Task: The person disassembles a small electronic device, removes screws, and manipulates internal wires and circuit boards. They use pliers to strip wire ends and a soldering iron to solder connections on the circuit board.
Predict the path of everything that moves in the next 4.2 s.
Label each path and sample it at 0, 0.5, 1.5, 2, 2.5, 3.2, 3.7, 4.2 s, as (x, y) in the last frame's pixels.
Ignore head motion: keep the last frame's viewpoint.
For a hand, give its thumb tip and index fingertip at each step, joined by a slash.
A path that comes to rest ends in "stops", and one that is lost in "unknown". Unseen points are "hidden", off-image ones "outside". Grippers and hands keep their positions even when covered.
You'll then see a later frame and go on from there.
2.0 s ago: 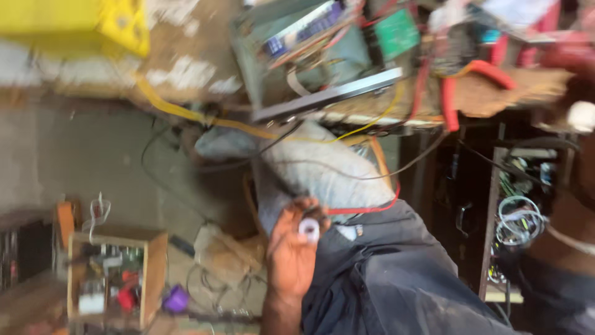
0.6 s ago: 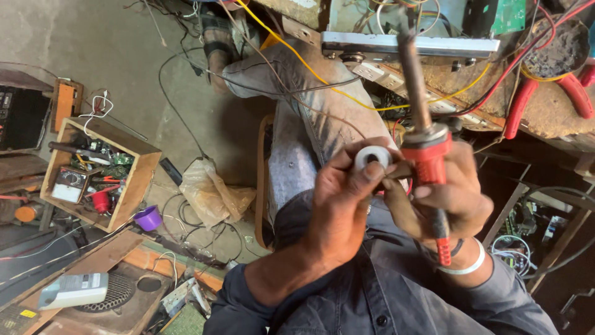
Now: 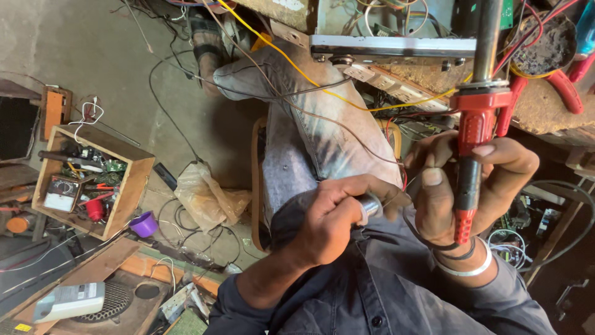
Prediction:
red-handled soldering iron: (481, 99) (508, 142) (485, 165) (482, 161) (480, 158) (476, 158) (493, 150) (554, 142)
white solder wire spool: (368, 207) (299, 191) (308, 197) (314, 201) (315, 196) (317, 191) hidden hidden
left hand: (359, 210)/(397, 205) (334, 173)/(333, 173) (380, 207)/(391, 178) (372, 188)/(387, 167) (364, 178)/(385, 160) (372, 174)/(386, 158) (359, 135)/(347, 109) outside
right hand: (428, 166)/(477, 161) outside/(519, 136) (514, 151)/(491, 166) (509, 148)/(486, 161) (511, 141)/(483, 157) (508, 144)/(485, 155) (521, 139)/(496, 155) outside/(549, 148)

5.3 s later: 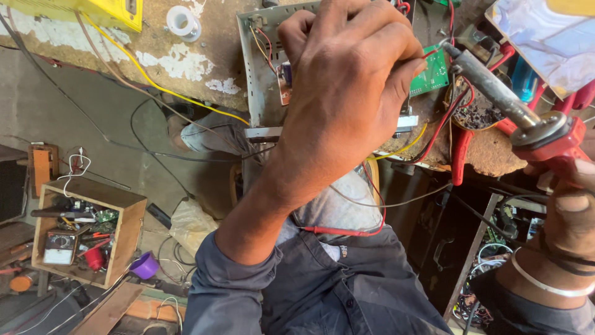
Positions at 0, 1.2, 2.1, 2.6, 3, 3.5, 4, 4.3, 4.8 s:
red-handled soldering iron: (544, 137) (545, 137) (541, 137) (563, 141) (568, 143) (543, 153) (549, 153) (542, 151) (493, 156)
short thin red wire: (430, 53) (426, 53) (421, 56) (419, 51) (411, 41) (408, 58) (410, 66) (411, 71) (411, 62)
left hand: (427, 65)/(413, 64) (424, 65)/(409, 64) (420, 66)/(402, 66) (418, 59)/(403, 59) (416, 54)/(405, 47) (402, 67)/(399, 60) (406, 70)/(397, 53) (408, 74)/(397, 62) (414, 67)/(401, 55)
right hand: (574, 206)/(542, 168) (578, 177)/(539, 158) (564, 169)/(535, 153) (543, 124)/(522, 137) (562, 135)/(544, 144) (590, 207)/(561, 174) (591, 159)/(531, 147) (594, 164)/(538, 162) (512, 218)/(516, 181)

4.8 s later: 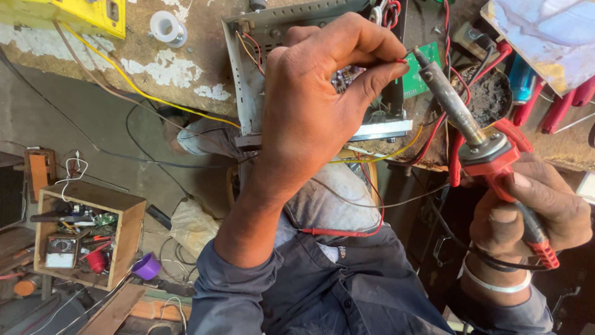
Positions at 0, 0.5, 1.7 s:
red-handled soldering iron: (488, 154) (488, 151) (570, 127)
short thin red wire: (402, 61) (403, 64) (375, 33)
left hand: (404, 65)/(390, 54) (406, 68)/(388, 58) (373, 41)/(359, 34)
right hand: (508, 216)/(511, 179) (505, 214)/(514, 177) (497, 140)/(538, 112)

